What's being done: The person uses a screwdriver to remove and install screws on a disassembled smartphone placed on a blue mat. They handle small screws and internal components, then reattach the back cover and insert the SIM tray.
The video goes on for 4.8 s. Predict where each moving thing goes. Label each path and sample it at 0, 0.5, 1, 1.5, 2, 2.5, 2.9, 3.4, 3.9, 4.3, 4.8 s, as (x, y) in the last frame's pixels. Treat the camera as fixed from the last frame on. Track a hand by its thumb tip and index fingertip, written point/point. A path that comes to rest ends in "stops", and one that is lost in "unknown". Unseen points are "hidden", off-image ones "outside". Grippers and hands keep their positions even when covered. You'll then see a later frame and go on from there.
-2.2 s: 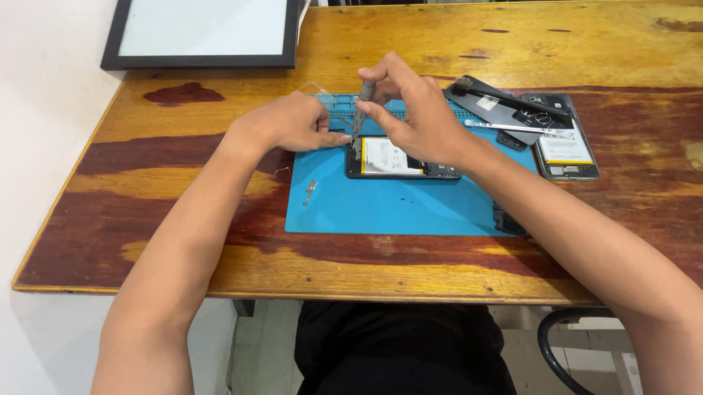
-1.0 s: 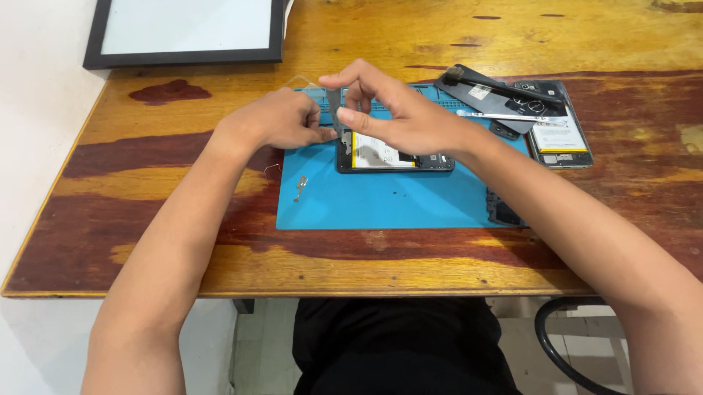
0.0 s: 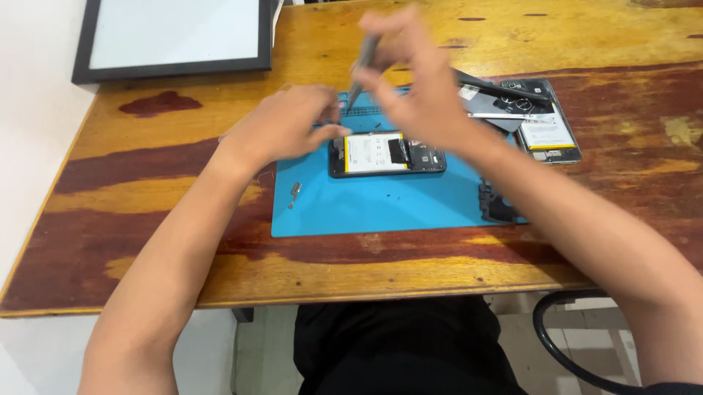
gray precision screwdriver: (360, 72) (439, 40) (444, 37) (423, 61) (407, 74) (407, 75) (407, 75) (407, 76) (405, 72) (450, 68) (444, 77)
left hand: (345, 136)/(330, 124) (383, 196)/(391, 183) (395, 144)/(385, 149) (381, 116)/(377, 132) (375, 102)/(374, 125) (374, 103)/(374, 126) (374, 103)/(374, 127) (374, 104)/(375, 127) (371, 97)/(382, 123) (408, 156)/(389, 143) (408, 174)/(396, 150)
right hand: (359, 75)/(364, 36) (435, 46)/outside (437, 46)/outside (419, 68)/(446, 16) (407, 83)/(429, 41) (407, 83)/(427, 45) (407, 84)/(428, 47) (406, 85)/(426, 45) (406, 82)/(428, 41) (445, 66)/(455, 24) (438, 76)/(449, 39)

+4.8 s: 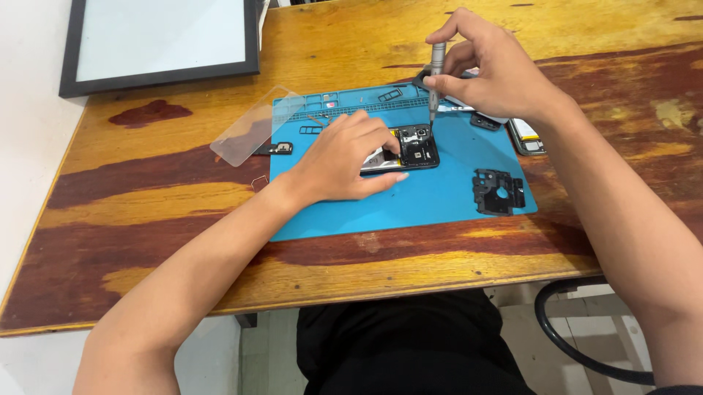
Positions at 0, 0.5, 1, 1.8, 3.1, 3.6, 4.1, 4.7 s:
gray precision screwdriver: (435, 83) (433, 93) (433, 106) (438, 106) (432, 103) (416, 81) stops
left hand: (402, 180)/(390, 157) (400, 179)/(389, 157) (398, 178)/(388, 158) (396, 175)/(387, 157) (394, 199)/(385, 192) (373, 110)/(370, 135) (370, 106)/(373, 128) (371, 105)/(374, 127)
right hand: (429, 83)/(438, 46) (431, 84)/(435, 60) (442, 93)/(442, 93) (442, 76)/(456, 72) (426, 79)/(436, 67) (436, 47)/(453, 42) (442, 41)/(459, 32) (438, 48)/(456, 39)

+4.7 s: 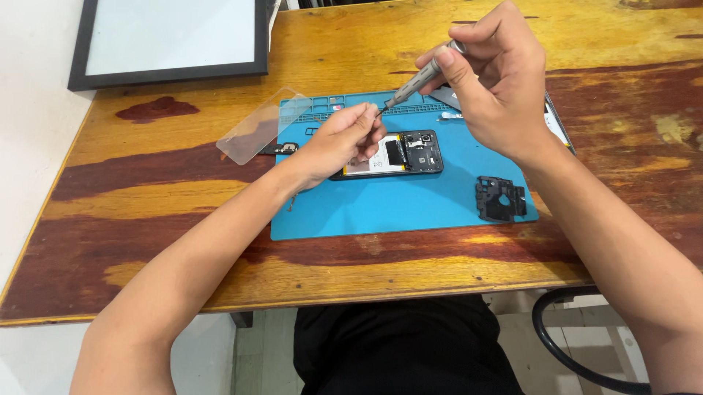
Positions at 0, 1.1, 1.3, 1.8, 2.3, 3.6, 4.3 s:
right hand: (444, 53)/(462, 45) (438, 52)/(457, 47) (442, 54)/(461, 44) (433, 62)/(450, 52) (436, 57)/(455, 55) (435, 56)/(455, 57) (410, 85)/(433, 45)

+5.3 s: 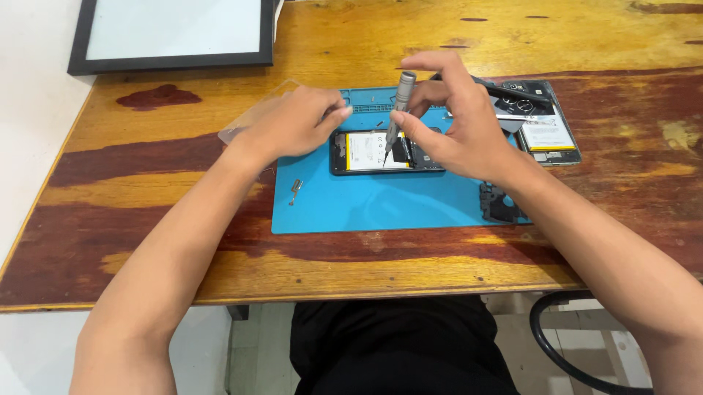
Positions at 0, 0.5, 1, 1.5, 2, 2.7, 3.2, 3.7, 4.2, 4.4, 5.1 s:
gray precision screwdriver: (397, 116) (383, 115) (380, 141) (376, 150) (379, 159) (363, 173) (371, 170) (374, 167) (373, 165) (373, 165) (404, 113)
opened black smartphone with white battery: (387, 151) (388, 153) (397, 172) stops
left hand: (349, 106)/(340, 114) (348, 147)/(333, 140) (347, 195)/(344, 183) (348, 198)/(346, 173) (348, 196)/(348, 169) (345, 174)/(342, 158) (345, 175)/(346, 158) stops
right hand: (398, 117)/(408, 65) (388, 117)/(407, 82) (381, 143)/(393, 99) (377, 152)/(385, 107) (379, 161)/(384, 115) (376, 191)/(358, 149) (381, 186)/(368, 148) (383, 181)/(376, 144) (386, 179)/(377, 142) (385, 183)/(375, 144) (407, 111)/(420, 81)

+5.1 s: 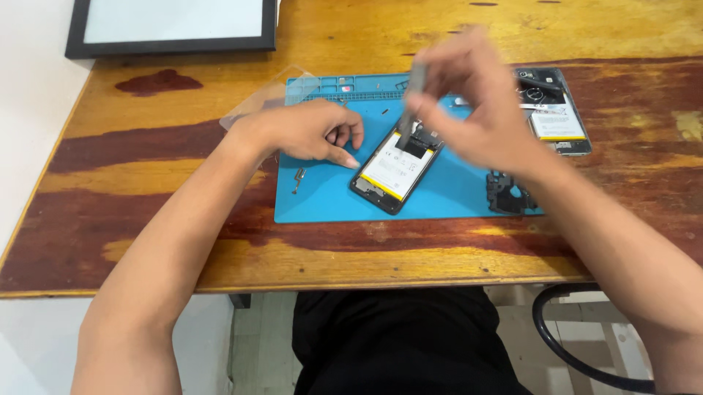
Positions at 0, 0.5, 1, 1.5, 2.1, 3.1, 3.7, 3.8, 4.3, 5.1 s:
gray precision screwdriver: (411, 103) (487, 40) (475, 46) (471, 50) (466, 114) (459, 126) (462, 118) (462, 117) (466, 107) (466, 107)
opened black smartphone with white battery: (401, 162) (410, 162) (400, 142) (382, 116) (384, 117) (396, 95) (406, 97) (408, 97) (419, 104) (423, 106)
left hand: (354, 168)/(353, 151) (411, 202)/(382, 120) (395, 172)/(380, 121) (367, 95)/(377, 118) (369, 99)/(380, 116) (394, 145)/(398, 84) (401, 149)/(396, 80) (402, 151)/(397, 78) (407, 165)/(407, 80) (409, 169)/(412, 80)
right hand: (415, 102)/(428, 70) (484, 41)/(490, 36) (479, 52)/(484, 44) (472, 56)/(471, 36) (458, 115)/(441, 76) (453, 129)/(431, 100) (424, 92)/(423, 34) (417, 104)/(420, 30) (412, 112)/(419, 19) (438, 106)/(429, 29)

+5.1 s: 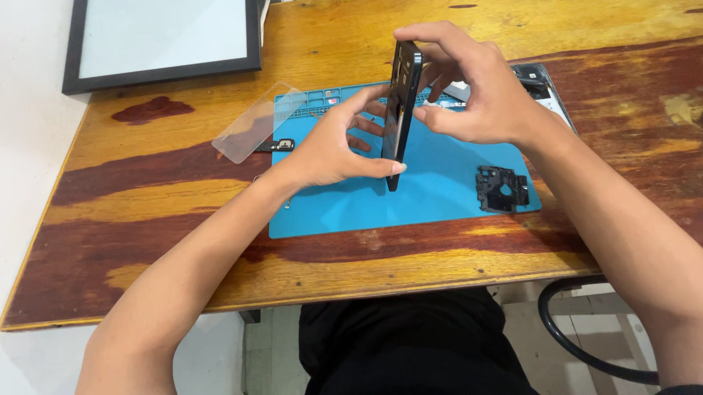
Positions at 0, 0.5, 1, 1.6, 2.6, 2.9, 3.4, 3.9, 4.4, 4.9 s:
opened black smartphone with white battery: (401, 114) (404, 115) (402, 112) (399, 110) (394, 109) (399, 110) (405, 98) stops
left hand: (399, 174)/(396, 86) (398, 174)/(394, 86) (395, 174)/(395, 87) (396, 182)/(396, 101) (394, 188)/(400, 117) (396, 189)/(404, 111) (401, 166)/(408, 92) (397, 163)/(408, 97) (397, 165)/(407, 100) (399, 169)/(416, 104)
right hand: (422, 110)/(405, 37) (424, 111)/(400, 34) (420, 110)/(402, 25) (417, 108)/(405, 23) (407, 113)/(409, 34) (407, 111)/(414, 27) (416, 71)/(430, 17) (416, 64)/(436, 19) (418, 64)/(439, 28) (418, 60)/(438, 26)

